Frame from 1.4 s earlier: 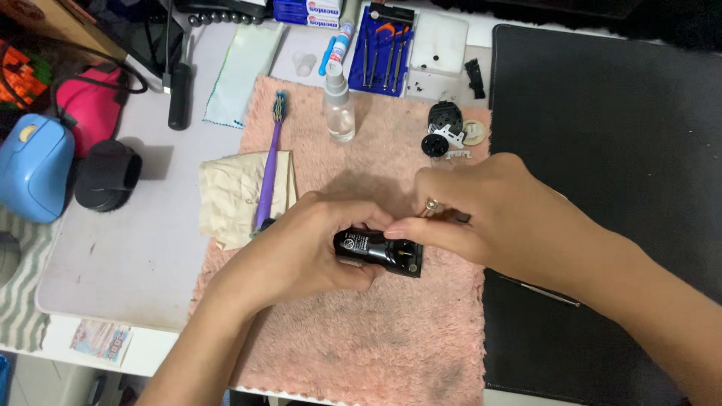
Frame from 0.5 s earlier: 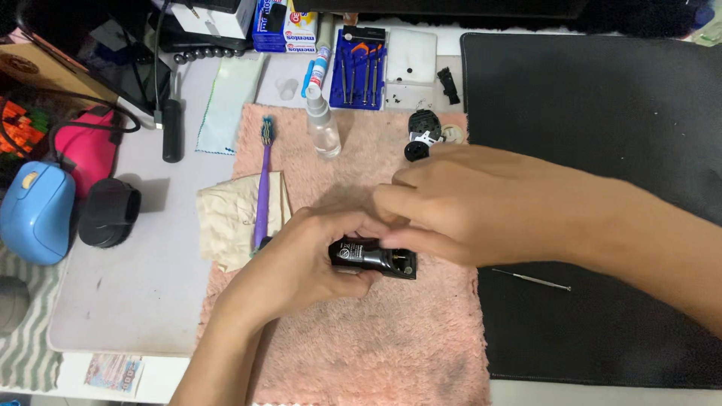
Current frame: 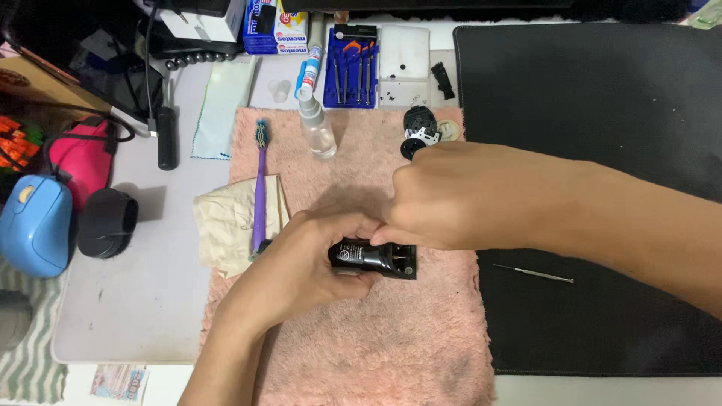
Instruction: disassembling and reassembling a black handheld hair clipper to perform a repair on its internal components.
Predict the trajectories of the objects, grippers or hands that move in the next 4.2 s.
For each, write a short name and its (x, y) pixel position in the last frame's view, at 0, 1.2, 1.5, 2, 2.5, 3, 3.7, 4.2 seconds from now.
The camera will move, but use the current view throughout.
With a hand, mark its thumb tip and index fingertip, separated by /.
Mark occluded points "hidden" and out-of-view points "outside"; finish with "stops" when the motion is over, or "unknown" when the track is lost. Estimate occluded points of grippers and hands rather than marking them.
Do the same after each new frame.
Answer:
black hair clipper body: (363, 256) (363, 256) (364, 257) (362, 263) (356, 263) (359, 267) (376, 256) (398, 273)
left hand: (369, 282)/(384, 255) (371, 287)/(389, 230) (371, 287)/(391, 228) (374, 297)/(397, 233) (373, 295)/(394, 234) (379, 301)/(394, 242) (391, 291)/(382, 233) (445, 296)/(387, 249)
right hand: (381, 245)/(447, 222) (393, 260)/(381, 218) (393, 221)/(416, 234) (440, 242)/(449, 264) (424, 252)/(433, 275) (415, 283)/(436, 281) (453, 185)/(448, 176) (453, 214)/(452, 188)

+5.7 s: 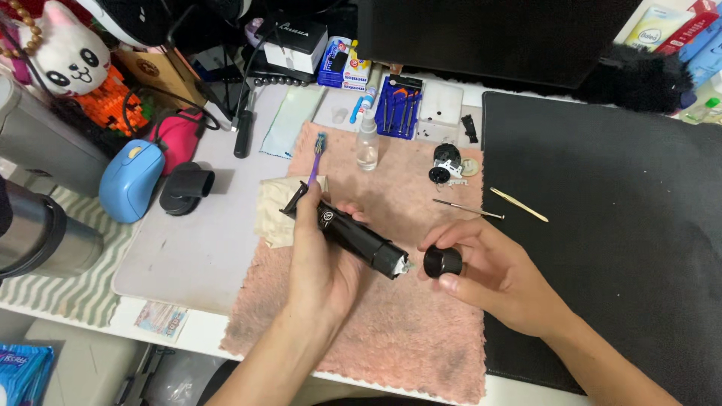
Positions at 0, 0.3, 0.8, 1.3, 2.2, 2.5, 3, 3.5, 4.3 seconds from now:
black hair clipper body: (350, 235) (359, 231) (388, 237) (372, 290) (413, 280) (412, 279) (409, 259) (399, 262) (388, 267)
black ribbed ring collar: (442, 262) (446, 248) (446, 232) (446, 232) (446, 232) (449, 233) (482, 234) (446, 263) (437, 266)
left hand: (316, 180)/(327, 196) (324, 190)/(333, 200) (354, 207)/(373, 216) (358, 306)/(347, 277) (447, 294)/(443, 268) (440, 301)/(437, 266) (432, 279)/(426, 246) (430, 288)/(423, 228) (427, 295)/(413, 252)
right hand: (445, 281)/(440, 254) (437, 262)/(426, 239) (433, 276)/(432, 236) (428, 302)/(415, 272) (462, 282)/(456, 281) (457, 254)/(447, 232) (478, 253)/(459, 217) (453, 287)/(439, 245) (445, 287)/(432, 264)

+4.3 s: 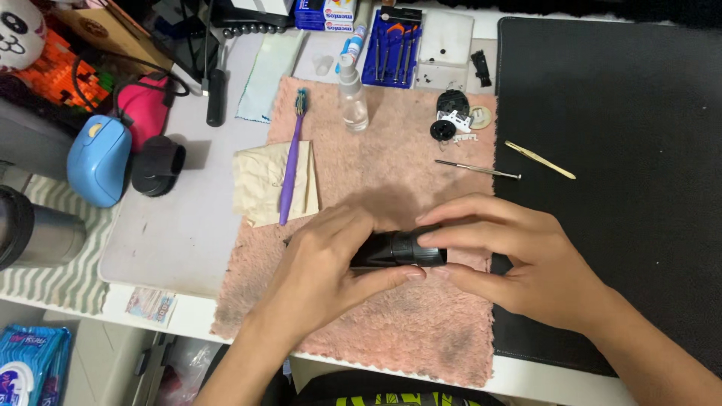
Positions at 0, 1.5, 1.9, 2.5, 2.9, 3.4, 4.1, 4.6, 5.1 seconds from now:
black hair clipper body: (372, 250) (381, 264) (386, 265) (387, 263) (372, 267) (356, 250) (361, 251) (371, 254) (372, 260)
black ribbed ring collar: (429, 248) (426, 256) (426, 260) (430, 258) (430, 260) (477, 227) (455, 244) (447, 251) (431, 258)
left hand: (418, 282)/(402, 230) (410, 285)/(389, 236) (409, 287)/(384, 243) (412, 283)/(389, 234) (406, 292)/(403, 235) (392, 275)/(371, 249) (393, 276)/(376, 238) (404, 279)/(363, 258) (402, 281)/(367, 259)
right hand: (442, 268)/(424, 244) (433, 280)/(419, 236) (432, 285)/(421, 247) (434, 283)/(420, 240) (429, 285)/(424, 240) (450, 250)/(452, 202) (436, 264)/(442, 213) (426, 285)/(435, 222) (432, 281)/(418, 232)

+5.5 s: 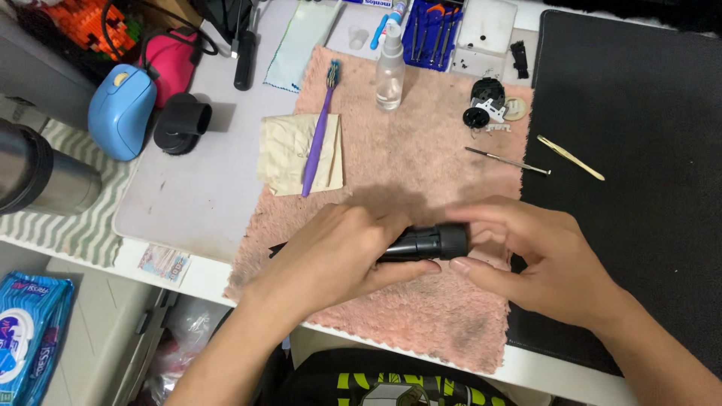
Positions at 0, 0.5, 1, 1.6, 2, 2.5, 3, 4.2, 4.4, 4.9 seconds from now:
black hair clipper body: (402, 245) (401, 246) (409, 236) (407, 242) (404, 251) (401, 244) (407, 248) (421, 230) (399, 236) (401, 230)
black ribbed ring collar: (452, 240) (448, 242) (453, 232) (454, 239) (456, 242) (461, 228) (457, 229) (495, 212) (502, 210) (509, 211)
left hand: (431, 271)/(402, 243) (429, 280)/(422, 231) (430, 257)/(407, 228) (427, 265)/(417, 228) (427, 275)/(421, 270) (416, 270)/(406, 247) (445, 273)/(432, 225) (415, 229)/(389, 273) (408, 213)/(411, 214) (436, 233)/(424, 241)
right hand: (458, 265)/(448, 216) (456, 263)/(444, 219) (458, 257)/(450, 213) (463, 259)/(454, 213) (466, 260)/(454, 217) (472, 262)/(464, 237) (475, 251)/(464, 242) (516, 226)/(489, 187) (530, 219)/(492, 180) (549, 210)/(487, 184)

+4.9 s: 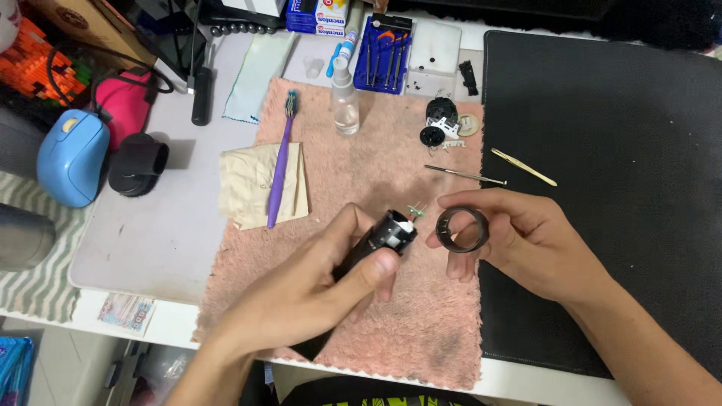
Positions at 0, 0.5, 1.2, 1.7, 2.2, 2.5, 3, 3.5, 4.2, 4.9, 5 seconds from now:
black hair clipper body: (359, 257) (365, 259) (361, 260) (353, 266) (367, 256) (377, 274) (386, 277) (396, 274) (401, 291) (403, 322) (403, 322)
black ribbed ring collar: (461, 229) (458, 226) (451, 219) (451, 229) (454, 224) (454, 235) (440, 250) (433, 252) (433, 277) (436, 296) (435, 294)
left hand: (392, 258)/(385, 265) (395, 259)/(387, 266) (385, 246)/(381, 282) (392, 295)/(412, 243) (393, 274)/(401, 255) (406, 281)/(402, 294) (412, 278)/(391, 309) (422, 274)/(425, 289) (421, 300)/(416, 299) (431, 336)/(430, 277) (431, 336)/(426, 276)
right hand: (495, 226)/(440, 203) (486, 222)/(443, 199) (467, 238)/(447, 196) (466, 255)/(466, 222) (474, 224)/(445, 198) (474, 229)/(444, 211) (453, 246)/(430, 228) (443, 243)/(419, 226) (443, 280)/(415, 258) (446, 297)/(409, 280) (444, 298)/(412, 279)

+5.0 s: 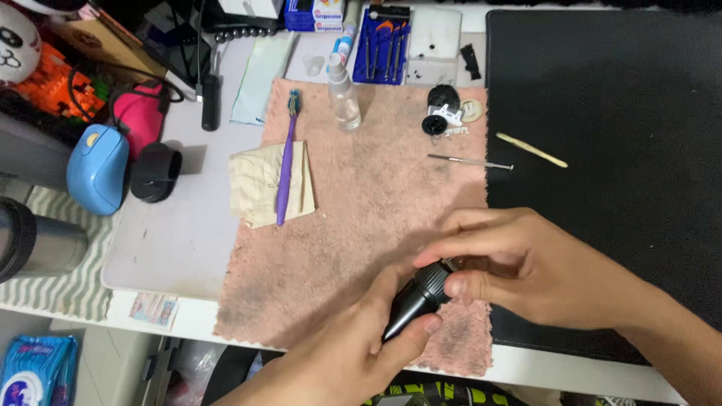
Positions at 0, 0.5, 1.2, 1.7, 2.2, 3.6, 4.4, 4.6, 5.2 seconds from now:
black hair clipper body: (406, 310) (432, 318) (436, 351) (425, 326) (413, 338) (390, 286) (355, 275) (352, 279) (338, 263)
black ribbed ring collar: (434, 281) (463, 290) hidden hidden hidden (423, 280) (429, 274) (429, 285) (438, 276)
left hand: (432, 323)/(429, 264) (475, 333)/(460, 351) (487, 373)/(474, 385) (440, 334)/(415, 291) (466, 357)/(458, 356) (443, 341)/(403, 257) (364, 241)/(365, 278) (350, 244)/(364, 281) (397, 256)/(389, 266)
right hand: (443, 285)/(412, 268) (456, 258)/(442, 271) (449, 296)/(485, 316) (419, 274)/(459, 297) (414, 273)/(453, 299) (445, 302)/(436, 249) (421, 307)/(421, 249) (418, 317)/(424, 259) (446, 296)/(446, 279)

